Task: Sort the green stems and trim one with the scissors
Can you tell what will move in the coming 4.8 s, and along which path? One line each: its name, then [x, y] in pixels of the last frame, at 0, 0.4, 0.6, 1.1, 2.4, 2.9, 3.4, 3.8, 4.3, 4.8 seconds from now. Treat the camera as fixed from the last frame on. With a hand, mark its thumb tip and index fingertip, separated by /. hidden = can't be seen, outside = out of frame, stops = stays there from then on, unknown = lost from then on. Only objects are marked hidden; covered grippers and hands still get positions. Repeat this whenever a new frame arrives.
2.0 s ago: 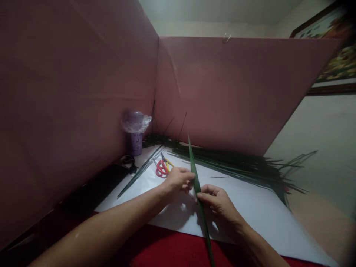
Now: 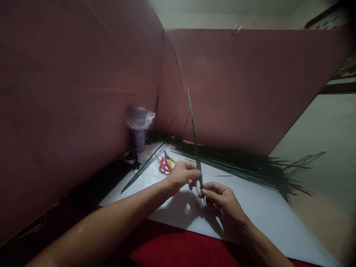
long green leaf stem: [196, 151] [192, 148] [193, 148] [195, 151] [199, 151] [202, 140] [121, 155] [163, 208] [128, 189] [130, 187]
left hand: [204, 173]/[198, 178] [201, 168]/[195, 173] [202, 168]/[195, 174] [205, 172]/[198, 177] [207, 178]/[202, 181] [206, 173]/[203, 178] [208, 173]/[207, 189] [205, 177]/[207, 184] [174, 136]/[177, 137] [174, 139]/[177, 142]
right hand: [201, 189]/[202, 191] [202, 190]/[203, 189] [202, 189]/[203, 190] [204, 183]/[202, 192] [202, 186]/[205, 193] [206, 184]/[207, 190] [212, 187]/[208, 184] [215, 184]/[213, 176] [182, 169]/[179, 173] [171, 159]/[174, 157]

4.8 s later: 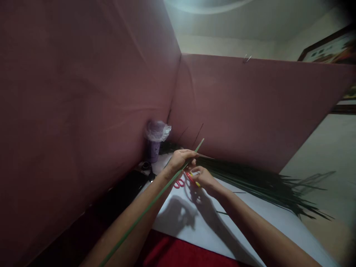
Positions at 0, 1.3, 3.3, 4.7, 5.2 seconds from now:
long green leaf stem: [156, 199] [274, 266] [241, 163] [249, 156] [248, 157]
scissors with red and yellow handles: [192, 178] outside hidden outside outside
left hand: [198, 154]/[199, 156] outside outside outside outside
right hand: [188, 171]/[190, 169] outside unknown

